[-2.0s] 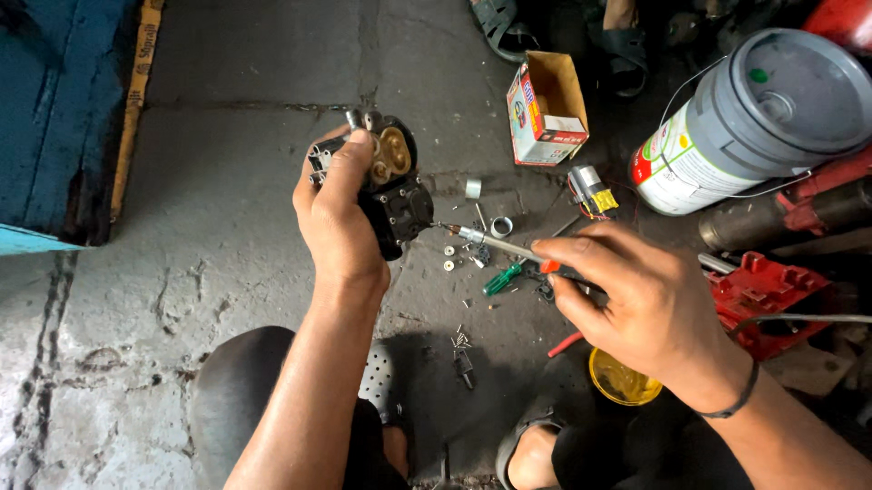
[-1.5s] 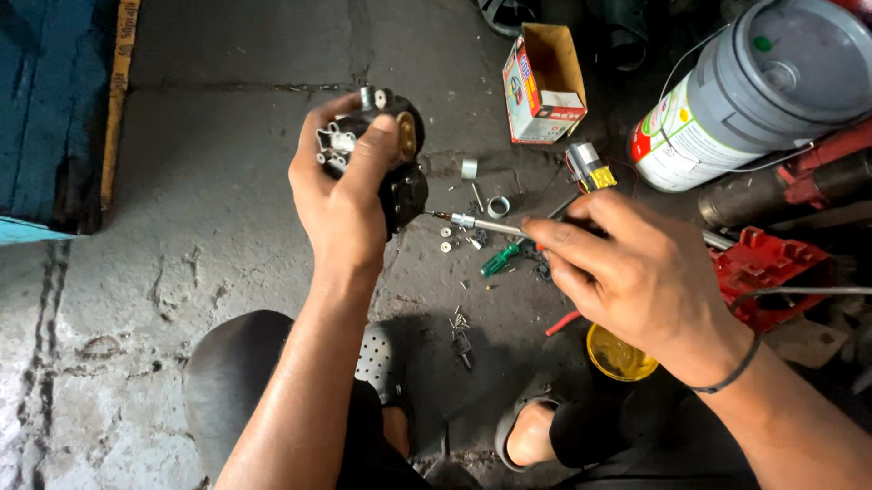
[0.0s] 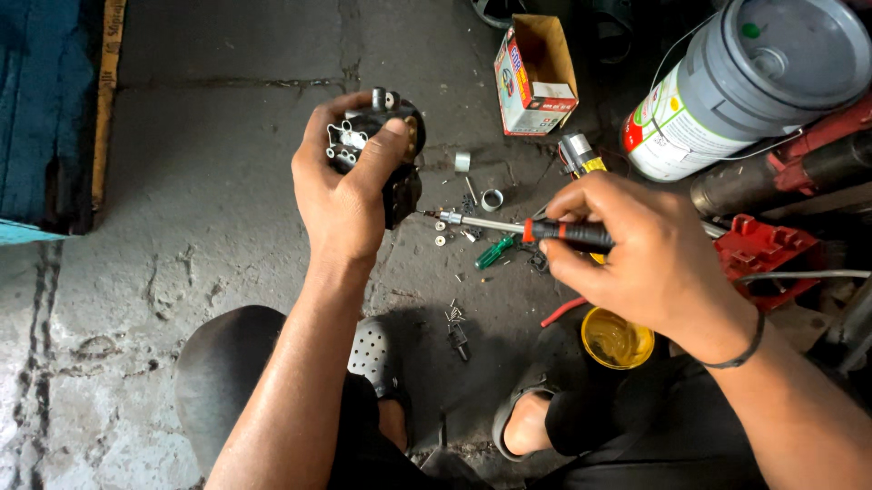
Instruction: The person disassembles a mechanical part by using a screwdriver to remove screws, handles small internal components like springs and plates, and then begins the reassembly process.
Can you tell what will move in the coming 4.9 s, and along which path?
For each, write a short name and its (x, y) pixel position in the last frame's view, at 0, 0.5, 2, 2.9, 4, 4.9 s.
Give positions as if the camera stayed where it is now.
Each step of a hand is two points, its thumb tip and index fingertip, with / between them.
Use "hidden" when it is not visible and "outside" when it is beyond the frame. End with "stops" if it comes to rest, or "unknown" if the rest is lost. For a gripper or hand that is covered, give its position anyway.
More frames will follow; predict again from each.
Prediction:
screwdriver with red and black handle: (520, 229) (518, 237) (502, 247) (506, 235) (508, 225) (502, 228)
left hand: (395, 130)/(376, 101) (391, 131)/(374, 101) (422, 145)/(391, 113) (405, 131)/(377, 101) (392, 130)/(369, 102) (390, 129)/(364, 104)
right hand: (547, 242)/(563, 213) (551, 262)/(562, 223) (524, 276)/(533, 248) (523, 259)/(543, 227) (528, 244)/(543, 219) (515, 247)/(529, 223)

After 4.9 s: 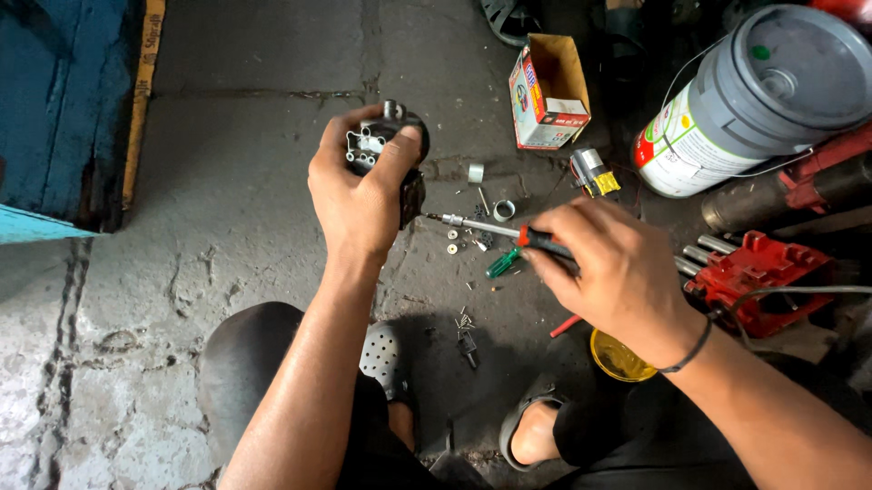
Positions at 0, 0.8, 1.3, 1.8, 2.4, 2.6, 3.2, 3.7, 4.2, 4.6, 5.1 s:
black plastic pump housing: (391, 158) (394, 161) (406, 164) (402, 170) (401, 174) (404, 170) (398, 166) (394, 163) (402, 161) (399, 163) (397, 169)
screwdriver with red and black handle: (515, 234) (510, 235) (510, 259) (518, 247) (517, 241) (512, 255) (507, 251) (512, 238) (499, 264) (505, 258) (513, 247)
left hand: (409, 137)/(385, 112) (411, 140)/(388, 115) (428, 152)/(403, 123) (421, 148)/(398, 130) (421, 148)/(395, 134) (427, 156)/(400, 128) (419, 149)/(396, 124) (412, 140)/(391, 119) (424, 148)/(399, 119) (421, 150)/(396, 119) (414, 144)/(393, 127)
right hand: (527, 253)/(541, 229) (523, 255)/(533, 234) (526, 278)/(533, 257) (530, 271)/(538, 249) (537, 263)/(539, 238) (530, 268)/(528, 255) (524, 267)/(533, 244) (527, 261)/(533, 234) (517, 280)/(521, 260) (522, 273)/(524, 261) (524, 271)/(533, 245)

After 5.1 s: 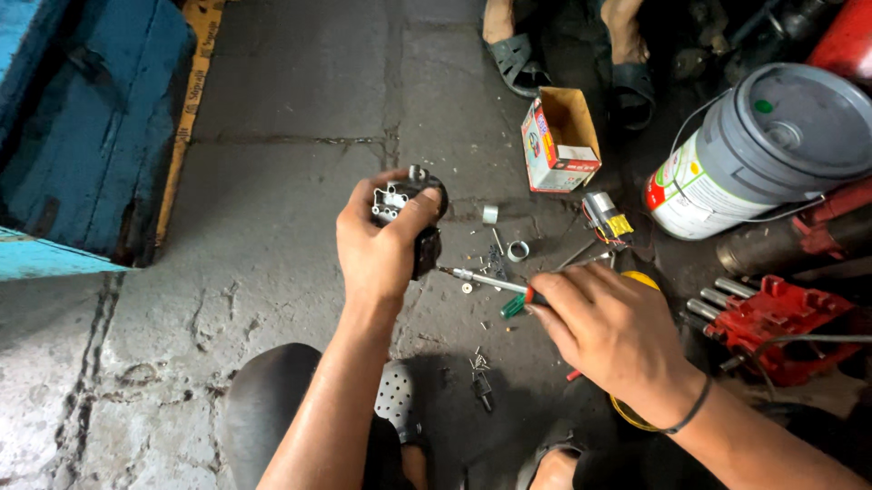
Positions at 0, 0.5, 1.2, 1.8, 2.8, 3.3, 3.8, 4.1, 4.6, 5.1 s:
screwdriver with red and black handle: (522, 290) (520, 294) (509, 301) (509, 306) (514, 288) (505, 311) (509, 294) (508, 307) (514, 297) (514, 291)
left hand: (429, 194)/(410, 176) (439, 195)/(416, 171) (442, 195)/(417, 167) (447, 204)/(424, 173) (428, 191)/(409, 170) (444, 203)/(420, 171) (431, 195)/(409, 173) (443, 204)/(420, 174) (445, 204)/(421, 175) (432, 196)/(410, 177)
right hand: (533, 313)/(541, 289) (534, 322)/(536, 291) (528, 314)/(531, 299) (523, 313)/(527, 300) (528, 315)/(536, 287) (523, 332)/(527, 318) (519, 317)/(531, 293) (520, 329)/(529, 312) (523, 306)/(525, 304) (519, 313)/(529, 289)

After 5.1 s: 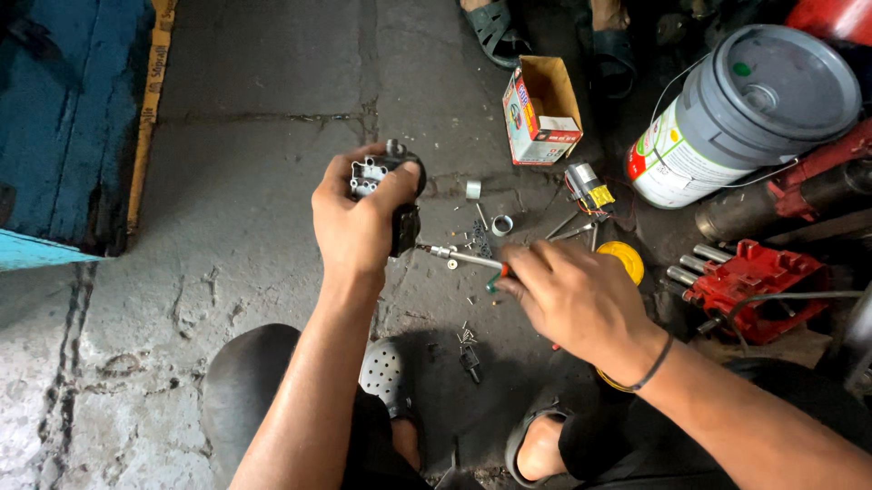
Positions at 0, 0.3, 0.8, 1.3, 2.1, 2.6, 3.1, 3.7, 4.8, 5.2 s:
black plastic pump housing: (391, 191) (410, 190) (401, 195) (399, 195) (386, 186) (392, 190) (399, 192) (394, 188) (414, 197) (404, 195)
screwdriver with red and black handle: (497, 267) (499, 294) (493, 283) (499, 269) (492, 264) (493, 273) (488, 285) (493, 269) (499, 290) (501, 276)
left hand: (410, 171)/(387, 152) (436, 189)/(414, 151) (425, 181)/(399, 157) (421, 174)/(395, 155) (406, 169)/(386, 149) (411, 169)/(390, 151) (424, 181)/(399, 155) (420, 172)/(393, 152) (441, 185)/(412, 161) (423, 169)/(402, 164)
right hand: (503, 289)/(512, 264) (508, 305)/(508, 305) (496, 298)/(498, 289) (500, 287)/(507, 264) (504, 289)/(504, 261) (501, 297)/(513, 272) (498, 302)/(498, 298) (498, 289)/(509, 271) (511, 285)/(504, 311) (501, 297)/(510, 267)

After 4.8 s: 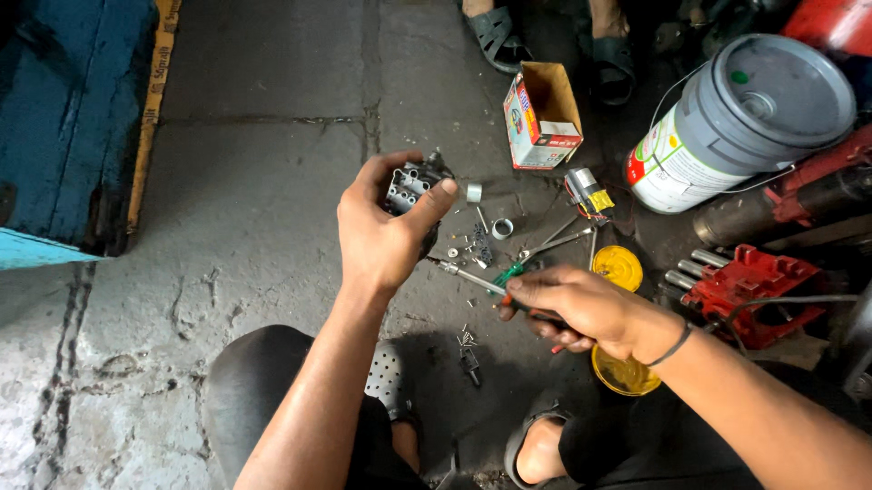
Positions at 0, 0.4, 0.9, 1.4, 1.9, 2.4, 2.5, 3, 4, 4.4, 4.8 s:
black plastic pump housing: (420, 197) (409, 195) (420, 190) (416, 192) (408, 194) (412, 196) (416, 196) (420, 205) (424, 198) (320, 182) (378, 178)
screwdriver with red and black handle: (501, 291) (505, 277) (495, 296) (496, 285) (496, 278) (496, 282) (498, 283) (489, 298) (490, 309) (476, 288) (497, 318)
left hand: (447, 185)/(418, 162) (429, 170)/(407, 164) (446, 185)/(422, 155) (442, 181)/(414, 153) (432, 179)/(409, 158) (436, 183)/(409, 162) (438, 183)/(413, 162) (441, 197)/(419, 178) (432, 213)/(425, 158) (243, 141)/(269, 153) (288, 145)/(313, 154)
right hand: (514, 286)/(506, 313) (504, 298)/(514, 268) (500, 308)/(504, 313) (486, 297)/(494, 291) (494, 293)/(510, 280) (489, 292)/(519, 283) (488, 297)/(518, 287) (488, 307)/(512, 306) (501, 287)/(505, 340) (475, 313)/(495, 300) (495, 330)/(504, 332)

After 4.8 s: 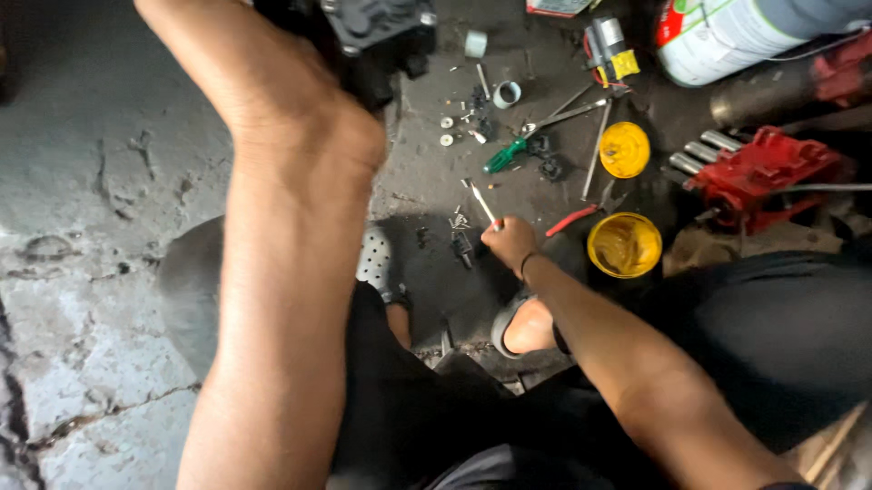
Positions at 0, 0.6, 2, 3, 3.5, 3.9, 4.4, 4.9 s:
black plastic pump housing: (368, 30) (387, 1) (399, 14) (407, 44) (389, 44) (393, 35) (384, 26) (450, 66)
screwdriver with red and black handle: (489, 215) (476, 204) (480, 196) (477, 202) (475, 205) (498, 199) (589, 56) (658, 85)
right hand: (487, 227)/(496, 229) (473, 216)/(484, 213) (477, 205)/(484, 208) (473, 227)/(481, 216) (475, 224)/(487, 221) (485, 220)/(488, 218) (572, 122)/(561, 106) (626, 145)/(611, 132)

